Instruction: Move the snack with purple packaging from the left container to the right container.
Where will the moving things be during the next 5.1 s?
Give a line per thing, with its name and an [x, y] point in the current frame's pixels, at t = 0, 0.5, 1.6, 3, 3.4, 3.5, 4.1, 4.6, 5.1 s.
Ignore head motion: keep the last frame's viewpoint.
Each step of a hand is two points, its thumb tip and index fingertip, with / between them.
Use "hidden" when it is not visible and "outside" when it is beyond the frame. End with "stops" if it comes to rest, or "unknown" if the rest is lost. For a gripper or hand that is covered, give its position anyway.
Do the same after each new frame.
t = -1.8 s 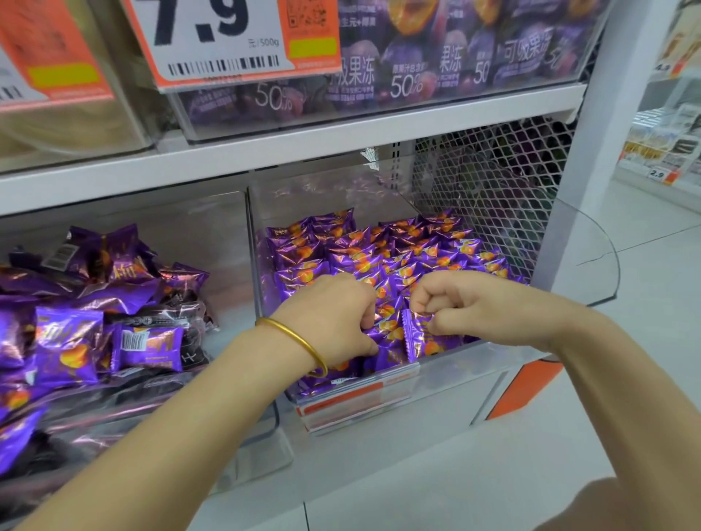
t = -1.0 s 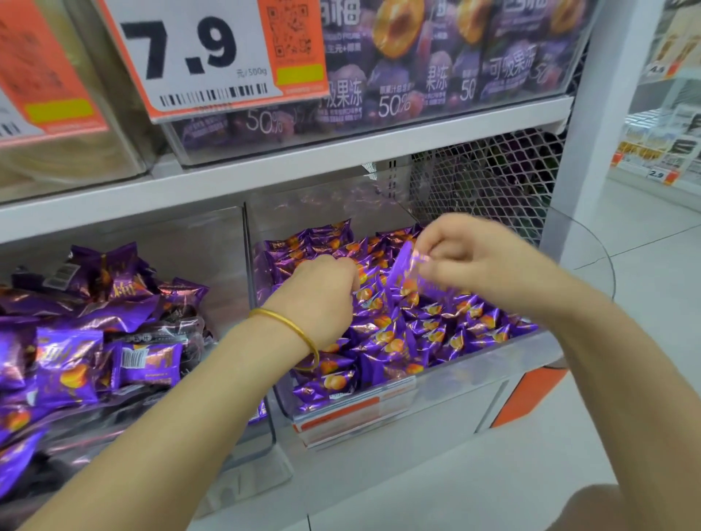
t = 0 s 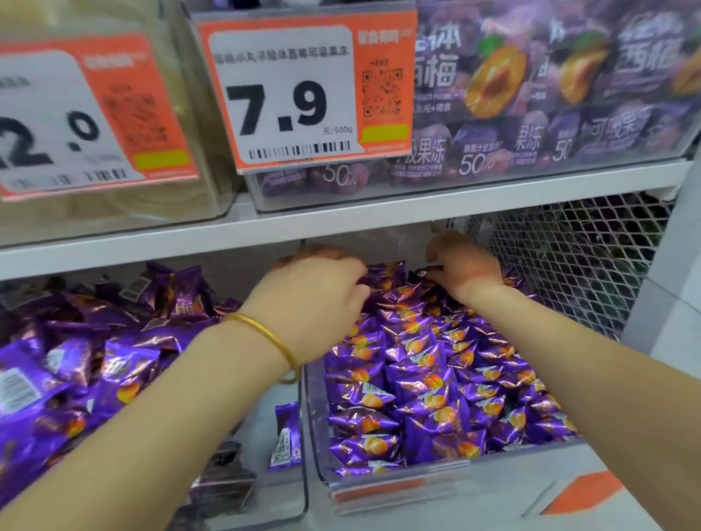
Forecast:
purple snack packet: [287, 436] [287, 436] [300, 424] [33, 408] [139, 375] [197, 365] [434, 279] [430, 287] [418, 293]
left hand: [369, 276]/[361, 269] [261, 312]/[283, 284] [300, 439]/[298, 394] [126, 316]/[105, 320] [206, 358]/[198, 307] [251, 348]/[240, 302] [337, 294]/[337, 271] [337, 296]/[342, 275] [338, 294]/[342, 275]
right hand: [428, 268]/[431, 257] [427, 255]/[434, 249] [377, 337]/[360, 312] [105, 406]/[96, 374] [187, 396]/[215, 333] [237, 382]/[252, 324] [443, 286]/[434, 258] [438, 285]/[432, 271] [442, 297]/[454, 268]

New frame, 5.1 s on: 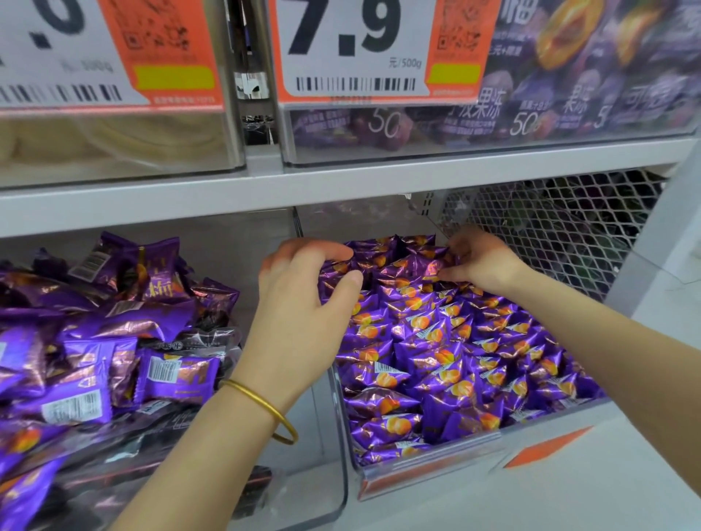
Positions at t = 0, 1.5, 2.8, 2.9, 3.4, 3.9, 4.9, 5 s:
purple snack packet: hidden hidden outside outside [106, 374] [130, 399] hidden hidden
purple snack packet: hidden hidden [88, 438] [89, 435] [185, 368] [158, 355] [498, 268] [466, 271]
left hand: [354, 269]/[357, 249] [168, 324]/[203, 292] outside outside [121, 393]/[116, 355] [92, 342]/[212, 342] [367, 279]/[364, 252] [362, 280]/[365, 255]
right hand: [435, 274]/[445, 245] [358, 294]/[324, 262] [74, 365]/[76, 374] [77, 353]/[65, 364] [204, 303]/[160, 316] [224, 339]/[159, 353] [495, 275]/[489, 257] [466, 276]/[457, 256]

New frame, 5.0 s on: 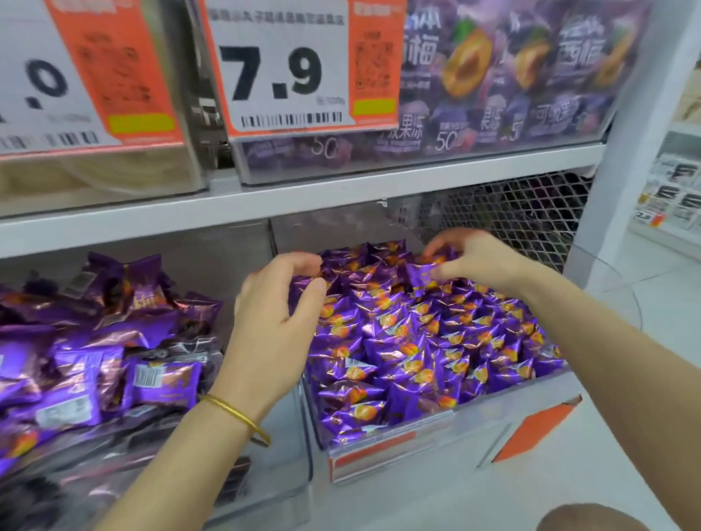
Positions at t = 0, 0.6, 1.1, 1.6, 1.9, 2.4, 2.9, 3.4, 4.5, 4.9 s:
purple snack packet: [429, 272] [412, 275] [413, 282] hidden hidden hidden hidden hidden hidden hidden
bunch of purple snack packets: hidden hidden hidden hidden hidden hidden [112, 303] [173, 308] [196, 302] [215, 301]
left hand: [320, 281]/[326, 260] [316, 286]/[329, 263] [318, 283]/[329, 263] [255, 311]/[264, 286] [166, 355]/[153, 282] [185, 328]/[180, 287] [150, 318]/[153, 284] [133, 298]/[166, 275] [157, 281]/[180, 292] [179, 282]/[202, 288]
right hand: [429, 275]/[421, 258] [409, 287]/[393, 264] [403, 284]/[404, 285] [352, 293]/[337, 285] [211, 334]/[170, 333] [226, 307]/[196, 307] [208, 314]/[183, 293] [184, 294]/[194, 269] [198, 296]/[215, 282] [205, 325]/[226, 281]

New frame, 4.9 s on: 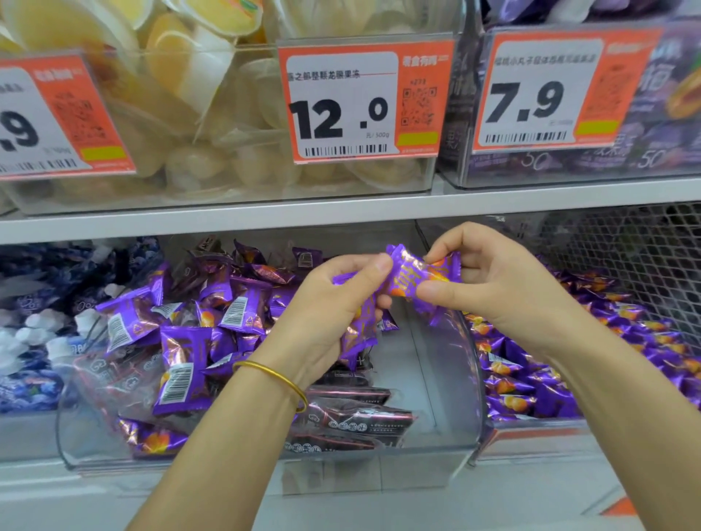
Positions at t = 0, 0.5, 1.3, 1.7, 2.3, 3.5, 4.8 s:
bunch of purple snack packets: [416, 278] [393, 284] [410, 287] [523, 282] [580, 315] [578, 314] hidden
left hand: [385, 261]/[395, 268] [347, 229]/[379, 252] [421, 301]/[408, 248] [502, 289]/[469, 240] [516, 278]/[523, 263] [478, 260]/[494, 252] [390, 251]/[395, 237]
right hand: [415, 295]/[428, 264] [416, 284]/[404, 265] [416, 321]/[424, 281] [532, 324]/[559, 280] [582, 331]/[565, 298] [575, 321]/[557, 289] [427, 277]/[428, 248]

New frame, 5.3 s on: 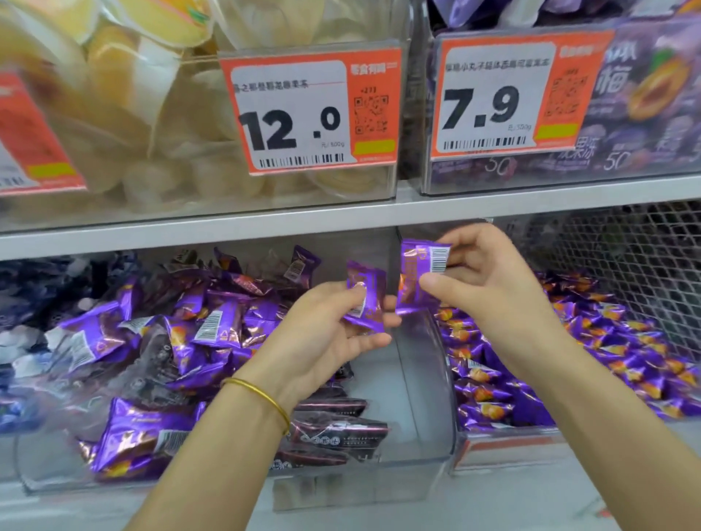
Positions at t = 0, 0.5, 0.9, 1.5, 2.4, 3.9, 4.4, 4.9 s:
purple snack packet: [422, 276] [417, 291] [392, 296] [453, 268] [463, 260] outside [654, 364] [626, 384]
purple snack packet: [370, 328] [370, 328] [370, 328] [370, 328] [384, 281] [636, 343] [597, 348] hidden
left hand: [370, 288]/[387, 291] [374, 320]/[373, 294] [384, 300]/[372, 282] [386, 300]/[378, 283] [382, 280]/[383, 285] [584, 326]/[598, 322] [553, 333]/[573, 334] [561, 353]/[567, 358]
right hand: [417, 281]/[433, 242] [416, 308]/[425, 288] [422, 292]/[396, 269] [440, 267]/[441, 242] [456, 260]/[453, 244] outside [660, 371]/[633, 348] [610, 392]/[598, 368]

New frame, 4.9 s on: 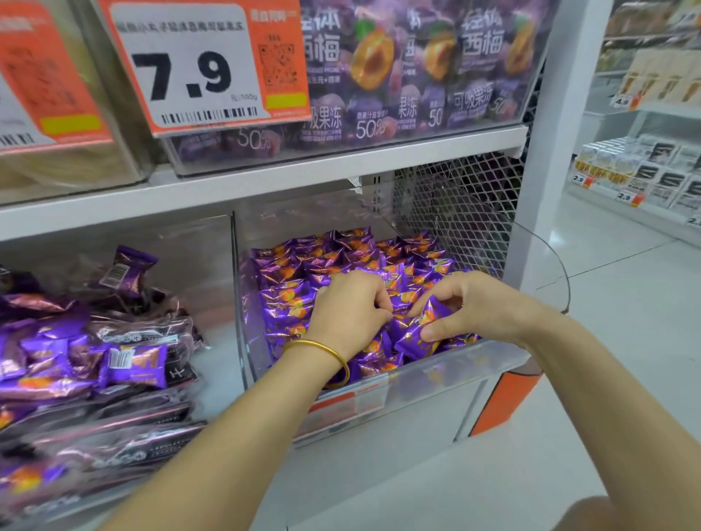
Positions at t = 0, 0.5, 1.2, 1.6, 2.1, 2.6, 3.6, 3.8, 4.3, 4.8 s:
purple snack packet: [425, 328] [435, 328] [415, 344] hidden hidden hidden hidden hidden hidden hidden
purple snack packet: hidden hidden hidden hidden outside outside [334, 270] [442, 265] [458, 311] [461, 319]
left hand: [387, 311]/[390, 315] [403, 321]/[386, 328] [394, 305]/[381, 314] [215, 315]/[206, 322] outside outside [330, 286]/[316, 248] [396, 305]/[389, 292] [414, 340]/[401, 337] [403, 328]/[384, 345]
right hand: [414, 338]/[406, 319] [424, 335]/[427, 310] [424, 344]/[436, 320] [286, 326]/[274, 321] outside/[0, 364] [2, 385]/outside [319, 311]/[317, 244] [427, 280]/[432, 255] [446, 320]/[445, 303] [455, 332]/[451, 314]

